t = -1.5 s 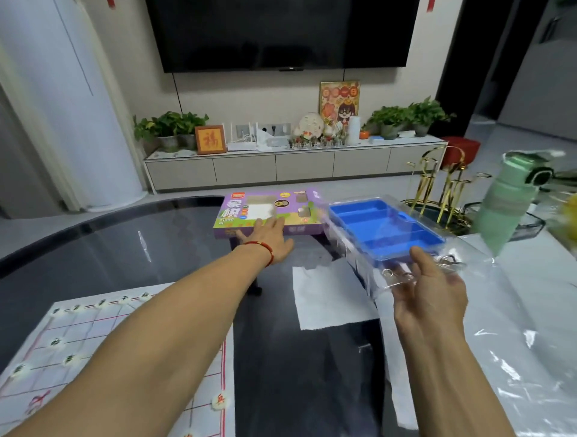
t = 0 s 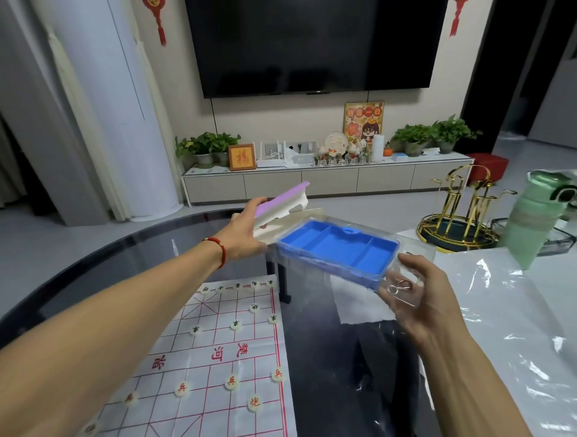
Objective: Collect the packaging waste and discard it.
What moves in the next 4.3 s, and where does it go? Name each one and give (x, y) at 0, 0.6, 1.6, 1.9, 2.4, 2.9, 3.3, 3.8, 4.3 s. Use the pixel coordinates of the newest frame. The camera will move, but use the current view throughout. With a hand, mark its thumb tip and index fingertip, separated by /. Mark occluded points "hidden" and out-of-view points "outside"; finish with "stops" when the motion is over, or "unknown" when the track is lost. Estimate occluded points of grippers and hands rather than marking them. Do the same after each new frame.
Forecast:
clear plastic tray with blue case: (341, 250) (341, 242) (290, 221) (266, 220) (250, 225) (305, 229) hidden hidden hidden
purple chess set box: (281, 214) (275, 212) (267, 191) (262, 197) (244, 209) (321, 217) (394, 241) (396, 281) (393, 311)
left hand: (270, 249)/(269, 199) (269, 250)/(283, 197) (242, 200)/(257, 194) (218, 209)/(235, 193) (198, 213)/(214, 192) (208, 224)/(246, 192) (269, 233)/(299, 196) (296, 230)/(319, 218) (301, 230)/(330, 224)
right hand: (392, 256)/(391, 253) (386, 251)/(392, 250) (309, 220)/(306, 226) (282, 224)/(299, 227) (282, 216)/(304, 212) (381, 209)/(389, 210) (546, 226)/(479, 226) (521, 252)/(515, 269) (509, 259)/(497, 215)

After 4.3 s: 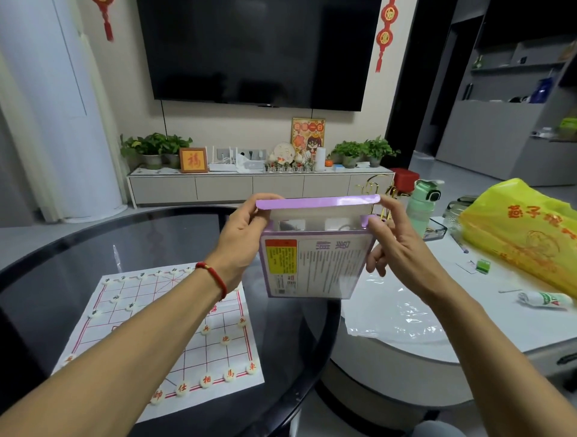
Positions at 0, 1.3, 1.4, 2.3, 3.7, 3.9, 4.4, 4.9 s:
purple chess set box: (317, 248) (321, 254) (321, 254) (321, 254) (320, 254) (321, 256) (330, 247) (230, 251)
left hand: (264, 205)/(282, 201) (280, 229)/(297, 218) (280, 231)/(296, 218) (283, 238)/(293, 223) (286, 243)/(297, 226) (286, 245)/(299, 230) (293, 258)/(295, 225) (192, 255)/(213, 251)
right hand: (371, 216)/(369, 195) (370, 229)/(366, 213) (368, 228)/(366, 214) (374, 235)/(383, 219) (379, 233)/(373, 219) (379, 234)/(373, 221) (378, 248)/(375, 234) (282, 284)/(283, 255)

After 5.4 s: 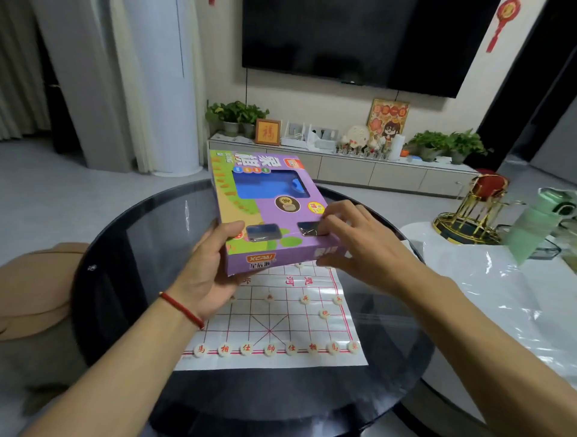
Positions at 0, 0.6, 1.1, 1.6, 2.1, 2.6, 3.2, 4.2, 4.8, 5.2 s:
clear plastic tray with blue case: (269, 185) (246, 186) (235, 190) (214, 182) (206, 186) (191, 181) (122, 197) (157, 190) (163, 199) (162, 199)
purple chess set box: (273, 208) (248, 205) (237, 208) (215, 202) (210, 204) (203, 200) (128, 214) (151, 203) (156, 212) (155, 211)
left hand: (246, 225)/(251, 213) (219, 211)/(234, 210) (211, 214)/(226, 210) (194, 210)/(214, 205) (187, 211)/(204, 205) (166, 211)/(184, 206) (104, 240)/(96, 211) (111, 214)/(118, 206) (109, 216)/(111, 218) (97, 229)/(100, 229)
right hand: (316, 259)/(316, 228) (280, 260)/(286, 231) (254, 254)/(274, 228) (225, 243)/(255, 208) (223, 239)/(243, 196) (231, 229)/(246, 182) (171, 243)/(189, 204) (239, 255)/(234, 233) (259, 263)/(249, 243) (251, 264)/(241, 248)

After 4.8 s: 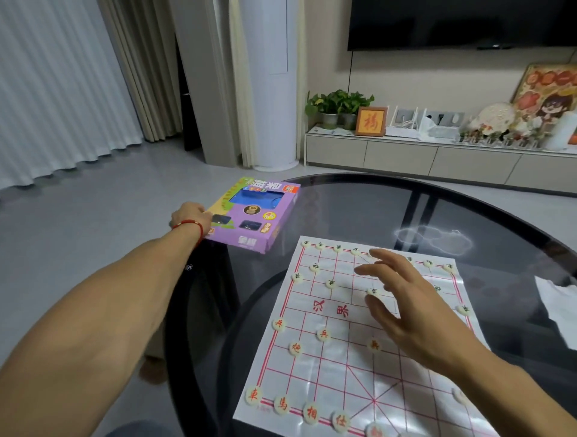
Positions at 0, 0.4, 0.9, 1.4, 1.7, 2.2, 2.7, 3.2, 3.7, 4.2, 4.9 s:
clear plastic tray with blue case: (257, 198) (256, 199) (252, 199) hidden hidden hidden hidden hidden hidden hidden (245, 209)
purple chess set box: (250, 212) (250, 211) (249, 211) (235, 202) (240, 196) (242, 198) (246, 199) (241, 202) (239, 202) (238, 205) (248, 221)
left hand: (208, 214)/(210, 216) (196, 227)/(199, 227) (195, 240)/(204, 226) (177, 215)/(180, 188) (177, 206)/(174, 174) (161, 204)/(180, 181) (169, 207)/(180, 183) (172, 207)/(183, 183) (182, 211)/(189, 187) (185, 214)/(188, 194) (200, 255)/(204, 240)
right hand: (364, 297)/(351, 268) (353, 298)/(341, 274) (256, 246)/(259, 223) (257, 209)/(253, 187) (270, 200)/(267, 168) (271, 198)/(279, 166) (268, 199)/(279, 168) (268, 196)/(278, 176) (268, 208)/(273, 179) (272, 208)/(274, 187) (267, 258)/(269, 241)

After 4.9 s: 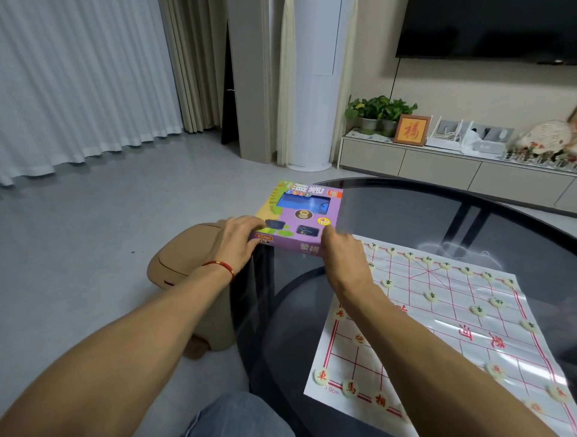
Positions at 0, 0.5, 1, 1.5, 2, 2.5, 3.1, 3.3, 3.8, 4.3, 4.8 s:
purple chess set box: (298, 215) (298, 212) (316, 222) stops
white glossy plastic bag: hidden hidden outside outside outside outside outside outside (544, 232) outside (534, 205)
left hand: (257, 241)/(262, 228) (283, 241)/(300, 214) outside outside outside outside (436, 239)/(455, 211) (411, 183)/(427, 159) (395, 125)/(384, 95) (477, 22)/(442, 19) (503, 165)/(481, 161)
right hand: (324, 251)/(327, 236) (391, 262)/(387, 252) outside outside unknown

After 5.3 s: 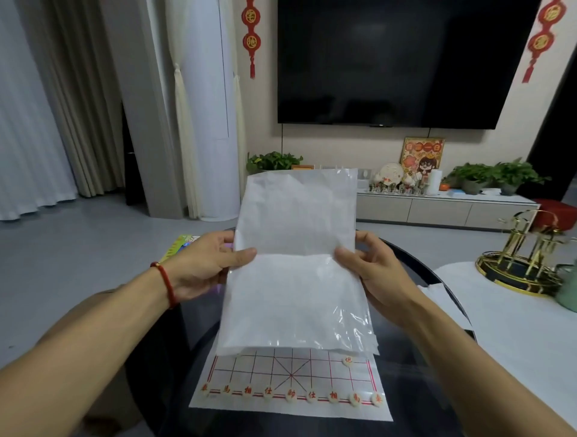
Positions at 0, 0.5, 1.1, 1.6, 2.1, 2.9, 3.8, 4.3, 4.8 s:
white glossy plastic bag: (296, 259) (318, 309) (305, 296) (298, 304) (302, 322) (312, 308) (313, 318) (342, 325) (378, 329)
left hand: (254, 255)/(262, 247) (241, 270)/(260, 267) (294, 288)/(298, 281) (278, 297)/(282, 285) (281, 310)/(285, 306) (301, 299)/(301, 283) (309, 296)/(304, 288) (336, 326)/(335, 298) (367, 321)/(383, 315)
right hand: (337, 250)/(340, 241) (357, 275)/(363, 281) (372, 270)/(317, 281) (321, 297)/(314, 293) (348, 286)/(328, 280) (323, 294)/(330, 278) (325, 283)/(321, 297) (342, 313)/(334, 323) (405, 304)/(385, 317)

